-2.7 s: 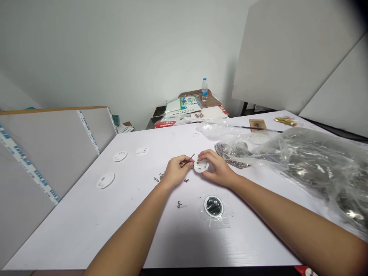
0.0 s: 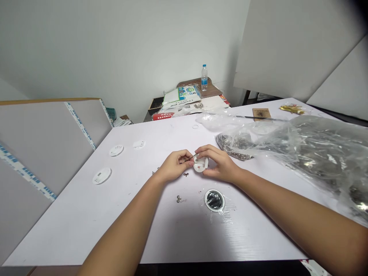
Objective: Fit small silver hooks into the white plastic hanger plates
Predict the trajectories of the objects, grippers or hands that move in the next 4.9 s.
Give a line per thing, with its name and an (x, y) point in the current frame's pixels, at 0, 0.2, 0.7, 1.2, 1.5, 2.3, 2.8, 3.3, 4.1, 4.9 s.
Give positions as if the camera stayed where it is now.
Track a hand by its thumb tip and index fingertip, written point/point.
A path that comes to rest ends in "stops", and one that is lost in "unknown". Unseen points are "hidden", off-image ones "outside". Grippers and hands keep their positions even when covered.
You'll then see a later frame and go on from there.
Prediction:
left hand: (197, 163)/(194, 162) (196, 163)/(194, 163) (197, 162)/(195, 162) (195, 165)/(188, 167) (194, 167)/(187, 167) (196, 165)/(190, 167) (197, 162)/(191, 165) (190, 162)/(196, 160) (189, 163)/(195, 165) (187, 166)/(194, 167)

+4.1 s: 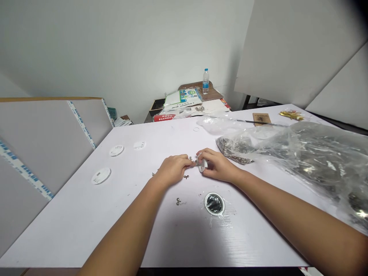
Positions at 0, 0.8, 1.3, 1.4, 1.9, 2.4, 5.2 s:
round white plastic hanger plate: (202, 165) (201, 164) (201, 164) (201, 165) (203, 156) (203, 157) hidden
thin metal pick tool: (194, 165) (195, 164) (196, 165) (195, 165) (190, 158) (191, 157) (195, 161)
left hand: (189, 165)/(196, 168) (188, 168)/(194, 170) (190, 167)/(196, 170) (190, 166)/(197, 167) (199, 161)/(197, 158) (199, 161)/(197, 158) (197, 163)/(200, 161)
right hand: (206, 170)/(200, 165) (205, 170)/(203, 167) (205, 171)/(204, 168) (205, 170)/(204, 167) (202, 158)/(203, 157) (204, 157)/(204, 163) unknown

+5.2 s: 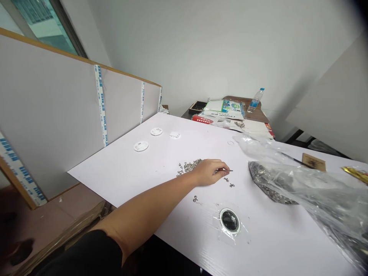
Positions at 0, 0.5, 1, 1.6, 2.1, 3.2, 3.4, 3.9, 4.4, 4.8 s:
round white plastic hanger plate: (141, 146) (141, 146) hidden hidden (233, 177) (227, 177) stops
thin metal pick tool: (225, 170) (195, 139) (148, 144) (245, 183) (201, 153) (212, 150) (224, 164) stops
left hand: (228, 173)/(230, 173) (194, 144)/(192, 142) (147, 146)/(143, 145) (243, 181)/(245, 180) (201, 160)/(200, 160) (217, 158)/(218, 157) (226, 170)/(231, 170) (221, 167)/(229, 170) (224, 167)/(229, 170) (227, 170)/(228, 170)

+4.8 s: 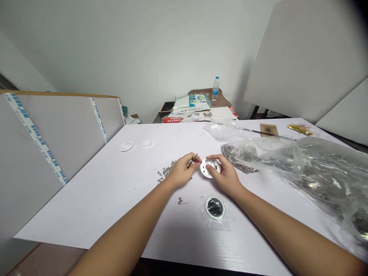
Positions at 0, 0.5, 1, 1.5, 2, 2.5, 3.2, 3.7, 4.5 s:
thin metal pick tool: (194, 159) (190, 157) (192, 157) (192, 157) (191, 157) (191, 157) (192, 157) (196, 160) (200, 166)
right hand: (208, 165)/(208, 159) (211, 161)/(215, 160) (209, 162)/(212, 160) (206, 166)/(205, 161) (208, 164)/(205, 160) (207, 162)/(205, 159) (207, 162)/(204, 157) (202, 177)/(204, 154) (207, 176)/(207, 155)

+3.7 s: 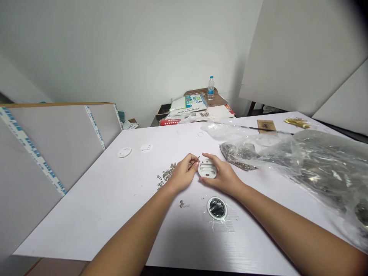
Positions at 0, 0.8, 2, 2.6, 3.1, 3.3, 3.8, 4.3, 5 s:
thin metal pick tool: (195, 161) (199, 167) (199, 168) (199, 167) (200, 168) (200, 169) (201, 169) (199, 170) (200, 172)
left hand: (199, 164)/(199, 164) (203, 169)/(203, 164) (197, 169)/(202, 169) (196, 169)/(202, 170) (196, 170)/(199, 174) (195, 169)/(200, 173) (196, 170)/(200, 174) (195, 172)/(201, 173) (195, 172)/(203, 172)
right hand: (202, 178)/(203, 155) (207, 176)/(206, 156) (207, 177)/(203, 162) stops

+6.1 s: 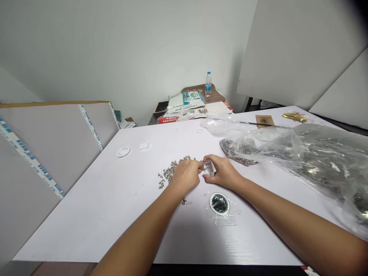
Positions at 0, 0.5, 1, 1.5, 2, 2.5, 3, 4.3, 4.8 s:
round white plastic hanger plate: (209, 168) (209, 169) (208, 169) (208, 168) (213, 160) (209, 161) (207, 161) (209, 157) (206, 162)
thin metal pick tool: (202, 169) (199, 167) (200, 167) (201, 166) (200, 165) (196, 164) (193, 164) (186, 167) (190, 162)
left hand: (196, 171)/(199, 175) (195, 167)/(201, 169) (196, 167)/(201, 170) (197, 167)/(200, 171) (206, 168)/(207, 162) (209, 167)/(203, 165) (206, 166)/(201, 167) (184, 172)/(183, 173) (196, 163)/(193, 164)
right hand: (206, 175)/(203, 163) (206, 175)/(203, 163) (206, 175)/(202, 164) (205, 175)/(203, 164) (210, 157)/(210, 155) (215, 154)/(211, 167) (212, 155)/(211, 167) (211, 163)/(210, 153) (210, 169)/(205, 157)

